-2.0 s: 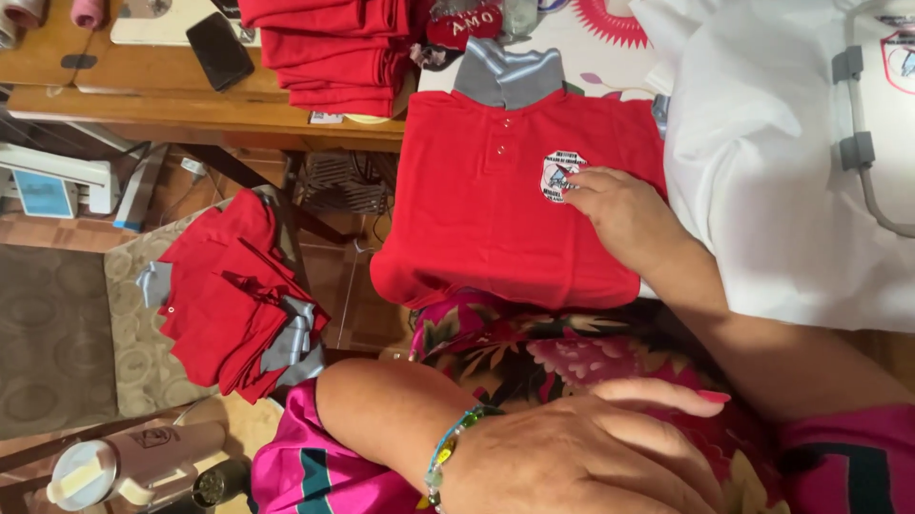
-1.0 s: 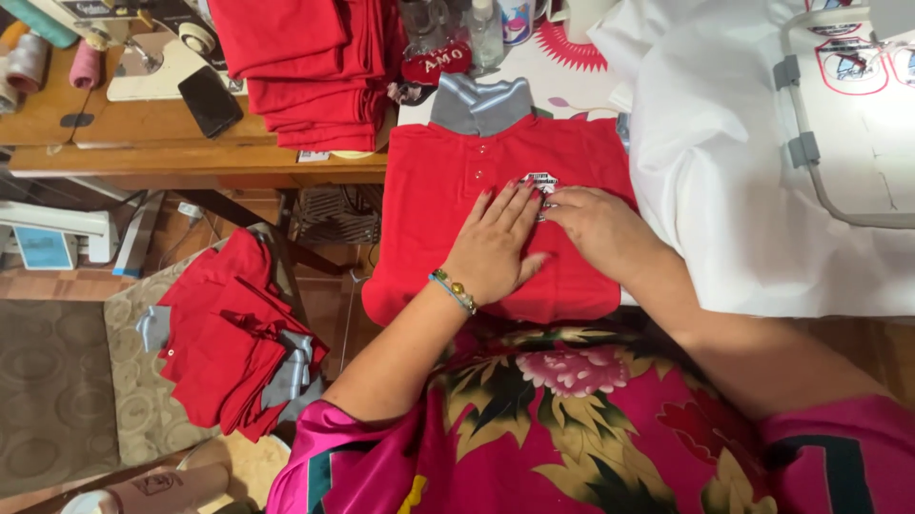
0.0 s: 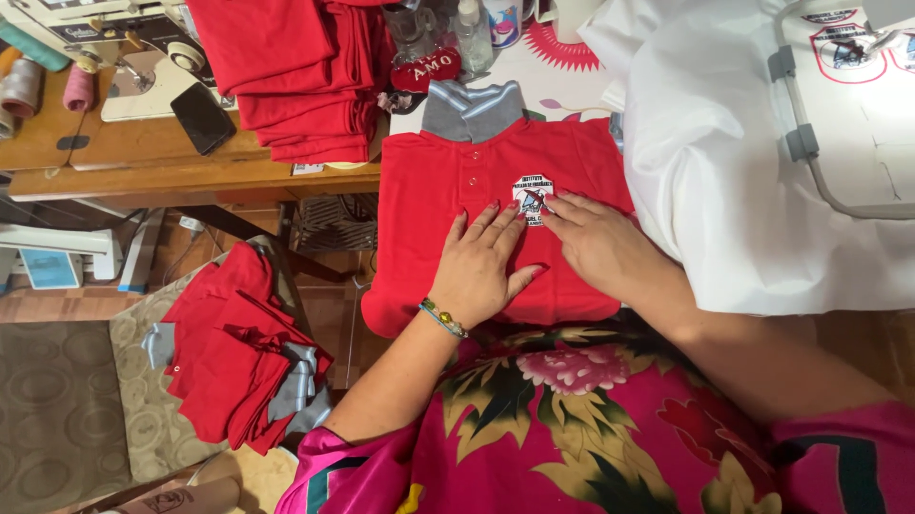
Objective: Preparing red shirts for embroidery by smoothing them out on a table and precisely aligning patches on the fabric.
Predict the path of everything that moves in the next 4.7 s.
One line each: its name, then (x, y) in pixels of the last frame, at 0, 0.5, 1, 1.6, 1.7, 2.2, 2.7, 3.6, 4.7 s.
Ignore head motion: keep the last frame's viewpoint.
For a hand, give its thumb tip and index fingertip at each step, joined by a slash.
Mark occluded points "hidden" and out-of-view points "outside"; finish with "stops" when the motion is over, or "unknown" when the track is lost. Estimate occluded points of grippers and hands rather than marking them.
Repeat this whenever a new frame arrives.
white embroidered patch: (533, 200) (534, 200) (533, 201) (533, 201) (533, 202) (541, 208) (549, 214) (529, 203) (531, 202)
left hand: (540, 271)/(523, 220) (541, 275)/(521, 217) (541, 273)/(523, 217) (537, 270)/(521, 217) (536, 269)/(522, 218) (557, 257)/(550, 196) (564, 273)/(552, 196) (478, 166)/(457, 146) (519, 197)/(501, 156)
right hand: (558, 238)/(542, 220) (561, 237)/(545, 220) (561, 236)/(545, 219) (559, 239)/(544, 220) (559, 239)/(544, 220) (560, 240)/(542, 217) (608, 322)/(602, 269) (540, 214)/(531, 201) (537, 221)/(533, 197)

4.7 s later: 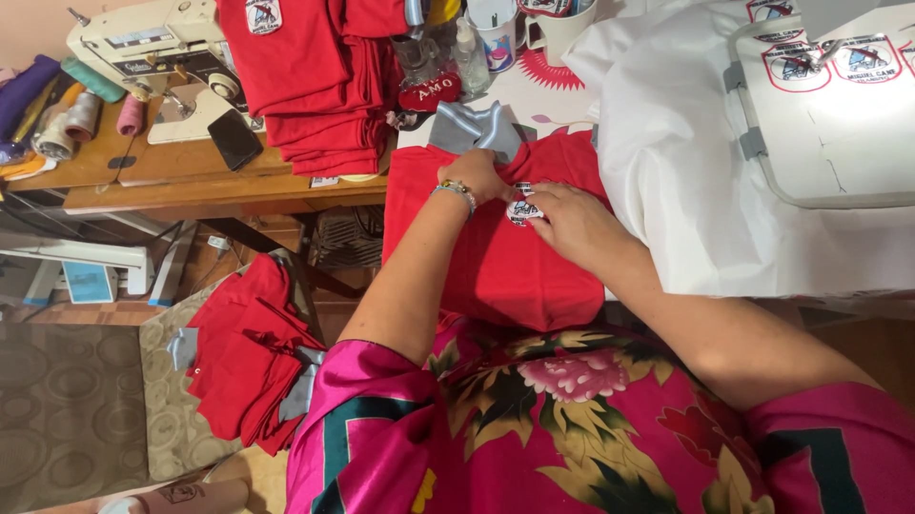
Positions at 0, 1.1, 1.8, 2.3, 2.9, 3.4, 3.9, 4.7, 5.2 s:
left hand: (515, 201)/(498, 165) (528, 197)/(514, 178) (527, 201)/(506, 181) (529, 200)/(509, 189) (528, 198)/(506, 208) (531, 201)/(503, 199) (535, 199)/(497, 200) (522, 202)/(503, 197) (521, 198)/(502, 196)
right hand: (530, 221)/(526, 200) (534, 221)/(540, 207) (534, 221)/(540, 209) (535, 221)/(540, 209) (534, 221)/(539, 209) (520, 268)/(512, 258) (609, 482)/(594, 487) (534, 196)/(524, 188) (542, 194)/(534, 182)

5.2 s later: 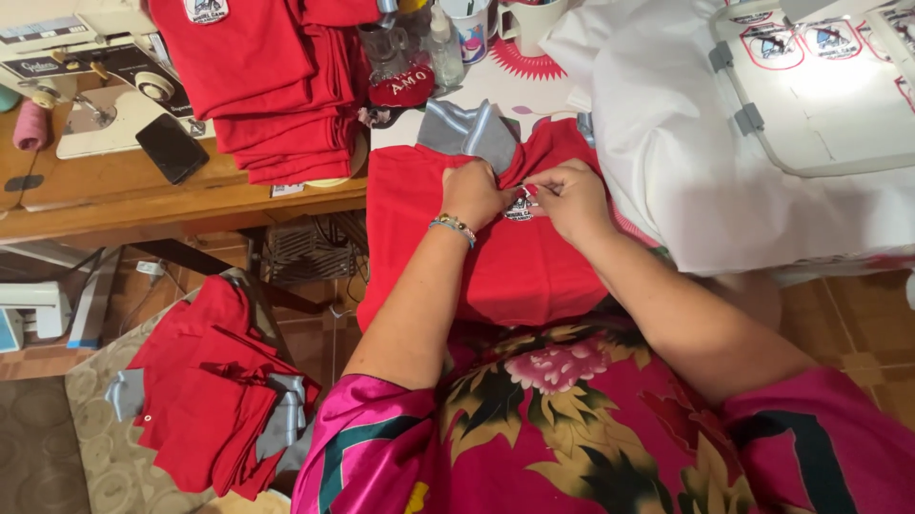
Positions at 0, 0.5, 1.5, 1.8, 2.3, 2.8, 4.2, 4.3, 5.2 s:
left hand: (516, 195)/(495, 195) (513, 196)/(493, 200) (512, 194)/(502, 195) (508, 194)/(501, 188) (499, 197)/(499, 185) (502, 202)/(499, 198) (511, 195)/(497, 173) (513, 194)/(494, 172) (501, 191)/(496, 185)
right hand: (539, 190)/(529, 178) (537, 192)/(530, 183) (531, 192)/(534, 184) (530, 195)/(536, 184) (540, 193)/(535, 189) (536, 194)/(531, 189) (531, 215)/(519, 181) (526, 189)/(515, 156) (398, 76)/(395, 81)

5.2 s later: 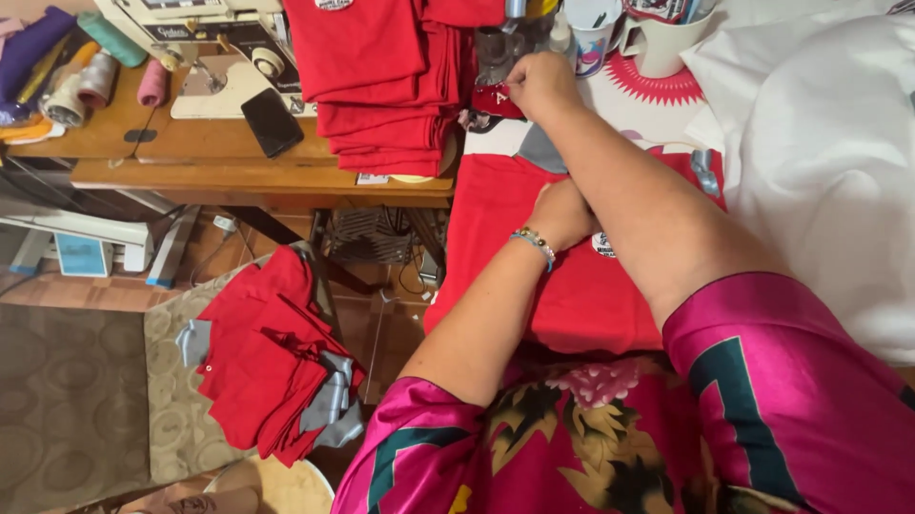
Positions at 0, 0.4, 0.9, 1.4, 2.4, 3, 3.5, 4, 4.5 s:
red polo shirt with grey collar: (572, 257) (578, 258) (586, 264) (585, 265) (586, 269) (585, 269) (585, 269) (585, 268) (585, 257)
white embroidered patch: (605, 241) (619, 239) (633, 241) (637, 251) (638, 252) (634, 250) (632, 254) (630, 255) (626, 247)
left hand: (603, 220)/(598, 212) (619, 227)/(587, 217) (626, 238)/(603, 216) (622, 257)/(598, 207) (629, 255)/(595, 223) (618, 252)/(593, 230) (601, 256)/(578, 244) (599, 255)/(576, 247) (583, 207)/(563, 165)
right hand: (512, 83)/(508, 87) (613, 138)/(614, 136) (665, 238)/(660, 229) (663, 251)/(658, 246) (648, 268)/(647, 258) (645, 267)/(646, 256) (650, 264)/(648, 255) (648, 266)/(646, 257) (669, 262)/(662, 240)

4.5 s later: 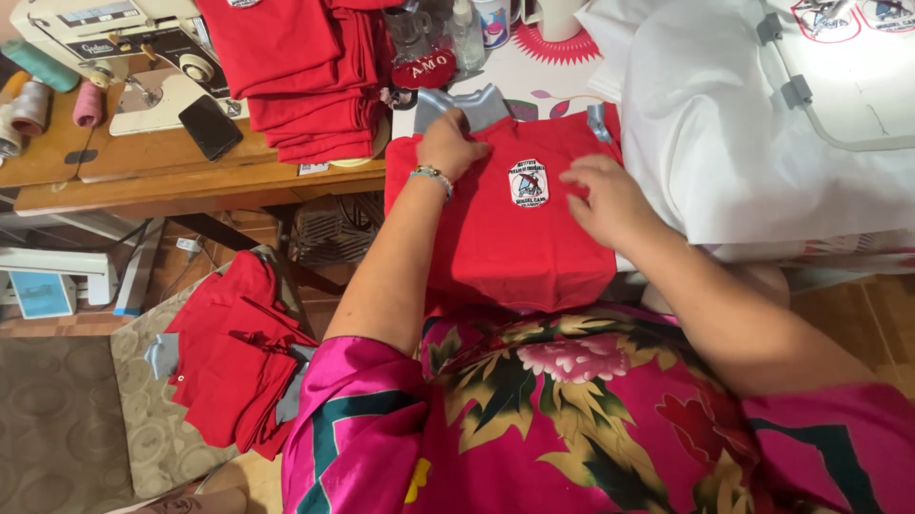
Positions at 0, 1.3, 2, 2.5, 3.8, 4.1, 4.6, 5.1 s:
red polo shirt with grey collar: (503, 207) (499, 225) hidden (342, 513) (162, 79) hidden hidden hidden
red polo shirt with grey collar: (257, 366) (257, 366) (257, 366) (257, 366) (257, 366) (257, 366) (236, 379) (242, 374)
left hand: (493, 160)/(472, 126) (360, 287)/(394, 290) (155, 395)/(190, 382) (335, 352)/(315, 326) unknown
right hand: (570, 198)/(562, 179) (592, 312)/(578, 296) (709, 222)/(707, 192) (511, 301)/(511, 238) (327, 58)/(336, 56) (479, 433)/(474, 429) outside unknown

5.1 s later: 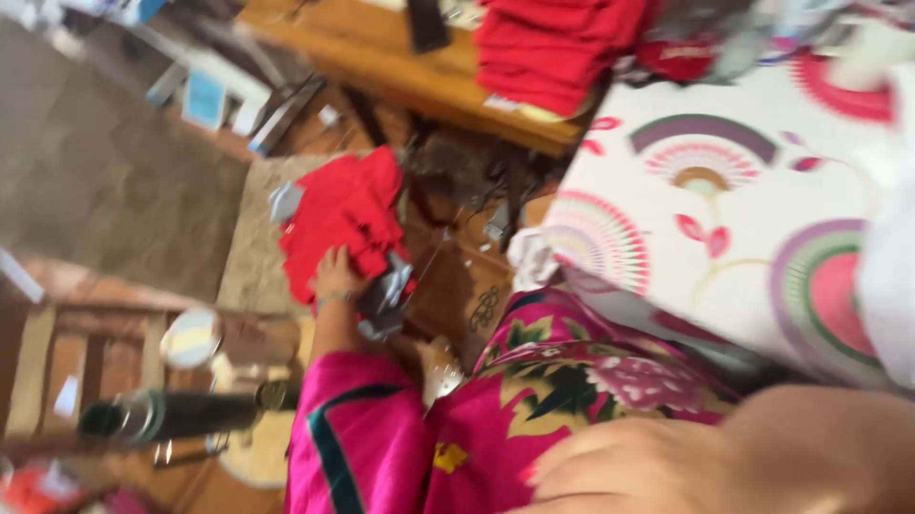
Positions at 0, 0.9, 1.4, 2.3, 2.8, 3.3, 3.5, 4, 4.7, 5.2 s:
red polo shirt with grey collar: (355, 257) (328, 257) (536, 243) (735, 227) (799, 126) outside (766, 291) (794, 301) (805, 263) (774, 260)
left hand: (366, 277)/(343, 247) (243, 230)/(235, 221) (453, 111)/(443, 107) (730, 106)/(737, 85) unknown

